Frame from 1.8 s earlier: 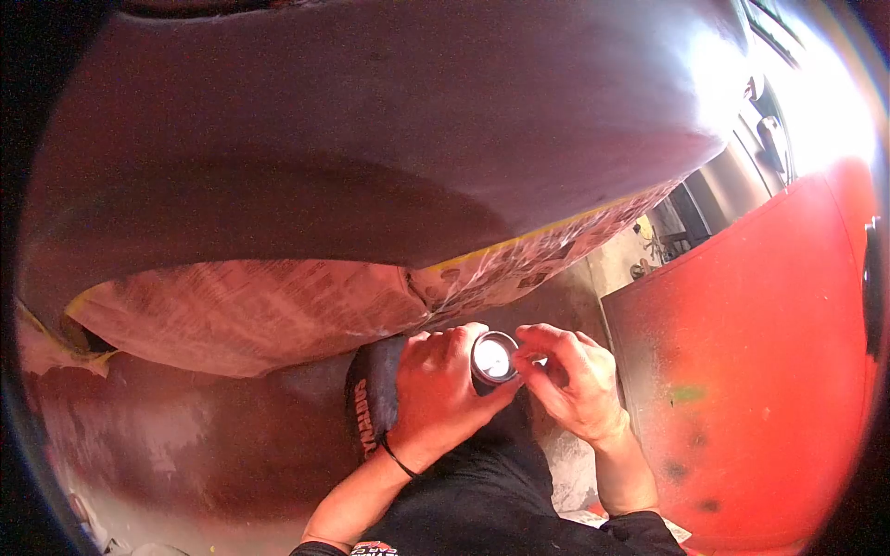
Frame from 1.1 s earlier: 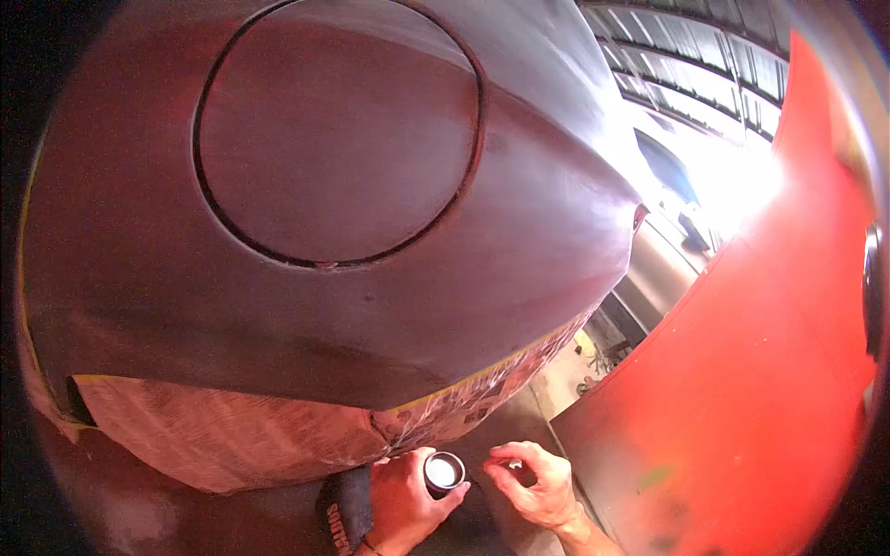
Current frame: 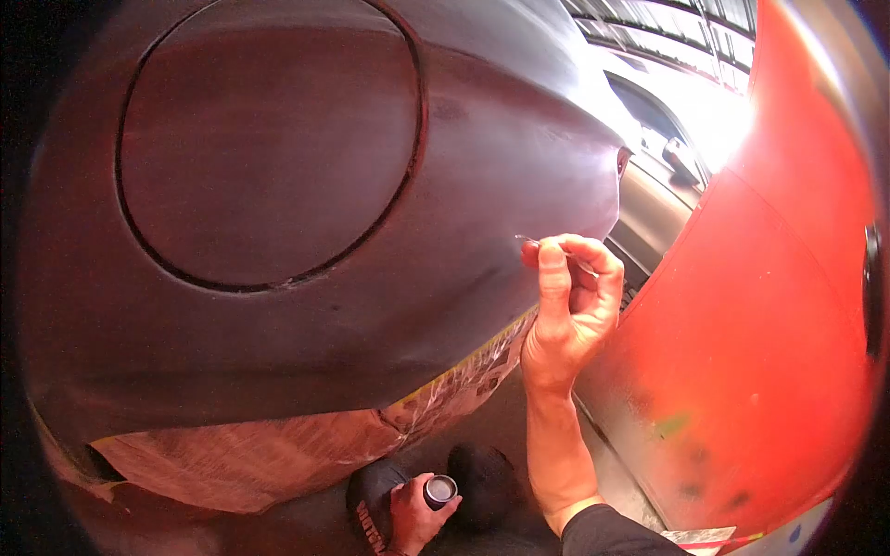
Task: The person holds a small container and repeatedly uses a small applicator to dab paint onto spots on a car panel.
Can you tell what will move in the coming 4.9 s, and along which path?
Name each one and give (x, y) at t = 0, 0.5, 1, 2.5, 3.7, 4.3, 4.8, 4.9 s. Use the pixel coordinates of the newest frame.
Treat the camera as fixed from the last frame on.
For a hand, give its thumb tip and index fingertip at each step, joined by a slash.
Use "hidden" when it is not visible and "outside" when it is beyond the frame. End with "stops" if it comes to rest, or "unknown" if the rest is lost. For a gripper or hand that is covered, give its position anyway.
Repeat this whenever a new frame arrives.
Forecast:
thin paint applicator stick: (537, 243) (530, 233) (527, 231) (593, 205) (577, 193) (588, 220) (595, 208) (594, 208)
right hand: (545, 252)/(570, 244) (540, 244)/(560, 237) (535, 243)/(557, 237) (603, 214)/(618, 204) (585, 198)/(601, 190) (598, 231)/(614, 222) (603, 210)/(615, 205) (602, 209)/(614, 205)

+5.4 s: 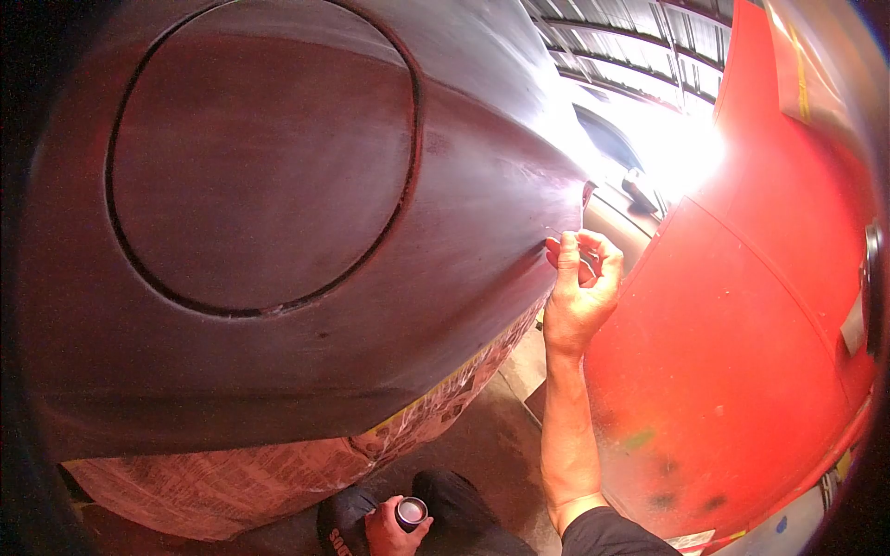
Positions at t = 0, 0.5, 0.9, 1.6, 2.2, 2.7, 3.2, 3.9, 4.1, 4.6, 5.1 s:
small black paint cup: (410, 513) (411, 514) (410, 512) (413, 493) (418, 488) (413, 495) stops
thin paint applicator stick: (560, 238) (560, 235) (562, 236) (442, 475) (431, 480) (448, 471) (554, 320) (569, 225) stops
left hand: (434, 520)/(405, 498) (435, 520)/(406, 497) (434, 518)/(404, 497) (435, 499)/(399, 473) (437, 497)/(404, 469) (436, 502)/(401, 480) (431, 507)/(402, 487) stops
right hand: (569, 239)/(578, 235) (569, 239)/(578, 235) (572, 240)/(581, 236) (445, 478)/(445, 469) (436, 483)/(438, 476) (447, 478)/(444, 467) (560, 325)/(566, 319) (575, 228)/(580, 225) stops

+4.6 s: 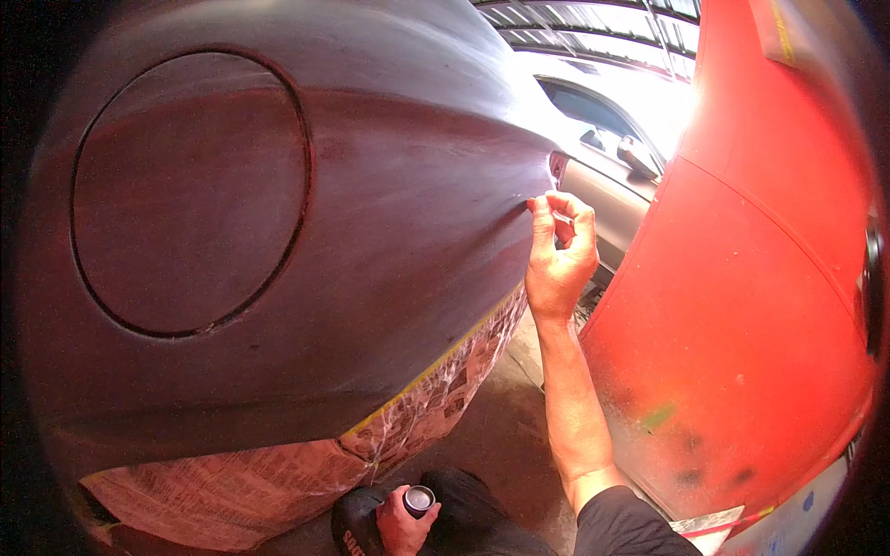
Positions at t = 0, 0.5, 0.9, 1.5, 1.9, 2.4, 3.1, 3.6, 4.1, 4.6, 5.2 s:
small black paint cup: (419, 500) (418, 501) (418, 500) (417, 500) (417, 500) (417, 499) (417, 499) (417, 499) (416, 499) (415, 500) (440, 479)
thin paint applicator stick: (533, 199) (540, 202) (537, 211) (477, 205) (474, 204) (480, 206) (484, 222) (479, 222) (499, 227) (482, 389) (463, 462)
left hand: (443, 506)/(408, 488) (442, 506)/(408, 489) (442, 506)/(408, 489) (440, 506)/(406, 488) (441, 505)/(405, 488) (441, 504)/(406, 488) (440, 505)/(405, 487) (441, 505)/(404, 488) (441, 505)/(405, 488) (439, 508)/(404, 489) (462, 485)/(427, 462)
right hand: (541, 202)/(549, 200) (548, 207)/(555, 203) (543, 223)/(553, 219) (487, 216)/(499, 205) (482, 215)/(495, 204) (490, 218)/(502, 208) (493, 233)/(503, 226) (488, 231)/(499, 223) (506, 242)/(520, 233) (485, 394)/(489, 387) (474, 466)/(471, 456)

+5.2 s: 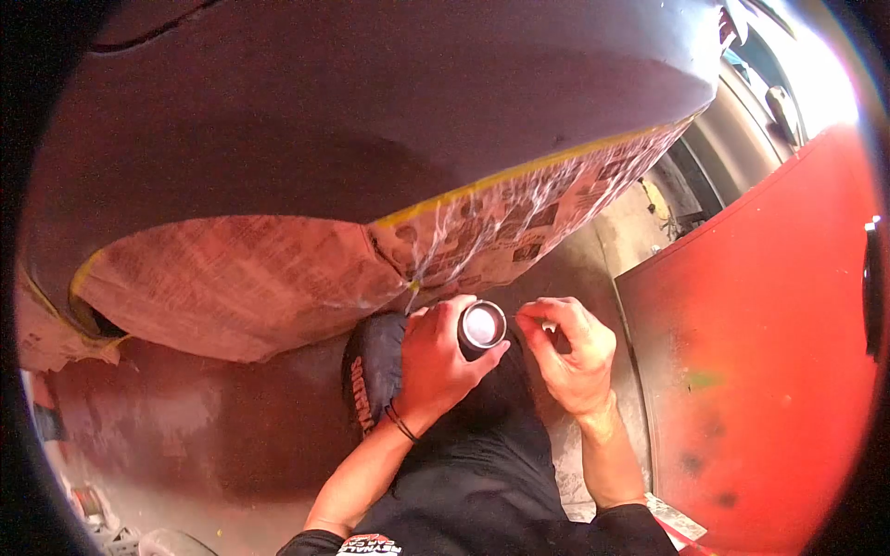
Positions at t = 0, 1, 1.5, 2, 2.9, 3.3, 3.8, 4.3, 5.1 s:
small black paint cup: (481, 328) (488, 327) (457, 353) stops
thin paint applicator stick: (517, 316) (522, 330) (705, 61) (685, 42) (684, 43) (699, 56) (678, 30) (673, 28) (687, 51)
left hand: (503, 346)/(473, 300) (512, 341)/(480, 302) (474, 369)/(450, 334) stops
right hand: (529, 326)/(531, 310) (526, 333)/(526, 327) (719, 72)/(727, 69) (697, 49)/(705, 49) (695, 50)/(701, 50) (708, 66)/(719, 65) (688, 43)/(698, 43) (686, 39)/(697, 40) (698, 61)/(709, 60)

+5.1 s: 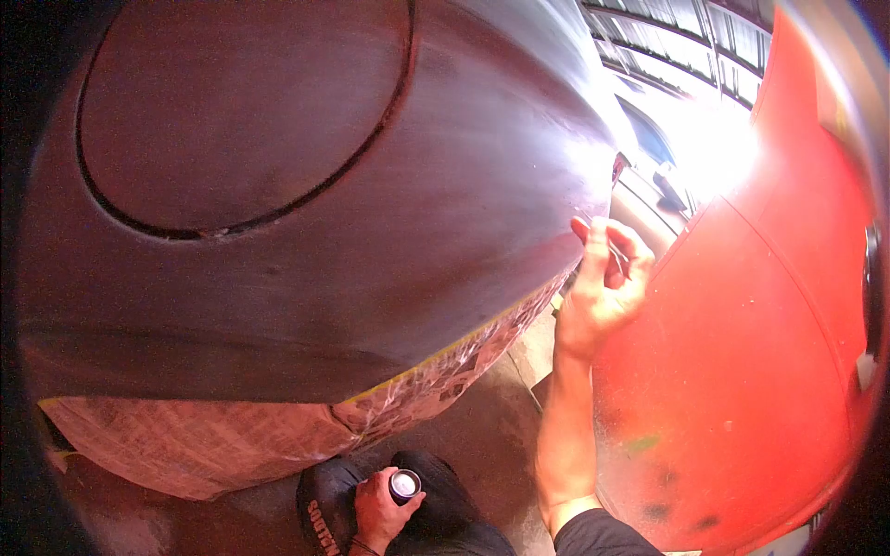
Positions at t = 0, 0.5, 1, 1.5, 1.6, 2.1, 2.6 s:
thin paint applicator stick: (588, 224) (489, 410) (438, 483) (428, 470) (425, 478) hidden hidden
right hand: (596, 231)/(606, 226) (451, 453)/(452, 450) (443, 466)/(444, 463) (433, 466)/(435, 461) (430, 466)/(433, 460) (439, 465)/(440, 461) (319, 427)/(319, 424)

